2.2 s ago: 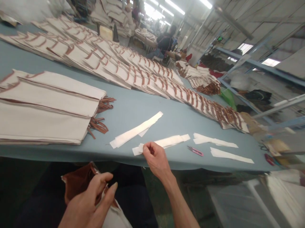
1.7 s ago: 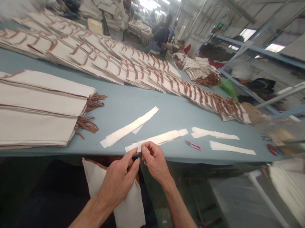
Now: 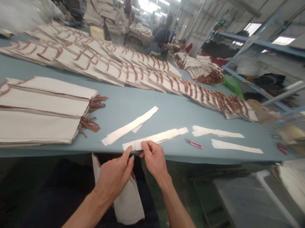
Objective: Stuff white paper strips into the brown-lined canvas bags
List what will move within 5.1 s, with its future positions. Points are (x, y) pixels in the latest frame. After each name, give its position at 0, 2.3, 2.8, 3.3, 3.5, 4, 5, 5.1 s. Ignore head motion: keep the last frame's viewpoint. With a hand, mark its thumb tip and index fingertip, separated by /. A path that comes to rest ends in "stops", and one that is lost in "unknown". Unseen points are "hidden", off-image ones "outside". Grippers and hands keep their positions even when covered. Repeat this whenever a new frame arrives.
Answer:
brown-lined canvas bag: (124, 195) (115, 208) (91, 209) (81, 211) (81, 211) (75, 218) outside outside
white paper strip: (156, 137) (129, 199) (108, 212) (84, 208) (79, 218) (68, 222) outside outside
left hand: (128, 159)/(129, 149) outside/(148, 222) (93, 217)/(115, 187) (86, 217)/(107, 201) outside/(109, 211) outside outside outside
right hand: (143, 141)/(141, 151) (134, 202)/(132, 217) unknown

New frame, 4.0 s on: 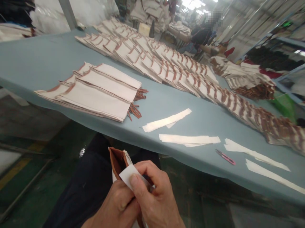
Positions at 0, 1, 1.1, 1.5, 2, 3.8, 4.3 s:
brown-lined canvas bag: (122, 177) (113, 186) (112, 185) (105, 186) (98, 187) (105, 193) (106, 188)
white paper strip: (132, 176) (135, 187) (131, 197) (125, 201) (120, 192) (123, 187) (123, 185)
left hand: (143, 192)/(149, 210) (111, 185)/(104, 207) (112, 183)/(102, 206) (114, 180)/(98, 206) (112, 181)/(92, 208) (113, 177)/(104, 200) (115, 186)/(114, 196)
right hand: (131, 178)/(129, 185) (130, 182)/(129, 193) (126, 190)/(127, 199) (121, 192)/(122, 201) (117, 185)/(117, 196) (119, 180)/(122, 188) (121, 179)/(122, 185)

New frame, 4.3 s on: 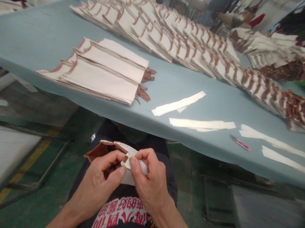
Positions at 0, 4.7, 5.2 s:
brown-lined canvas bag: (119, 166) (114, 179) (120, 170)
white paper strip: (136, 164) (119, 210) (121, 204)
left hand: (128, 164)/(128, 173) (114, 185)/(95, 188) unknown
right hand: (133, 158)/(134, 163) (132, 180)/(137, 195) outside/(138, 222)

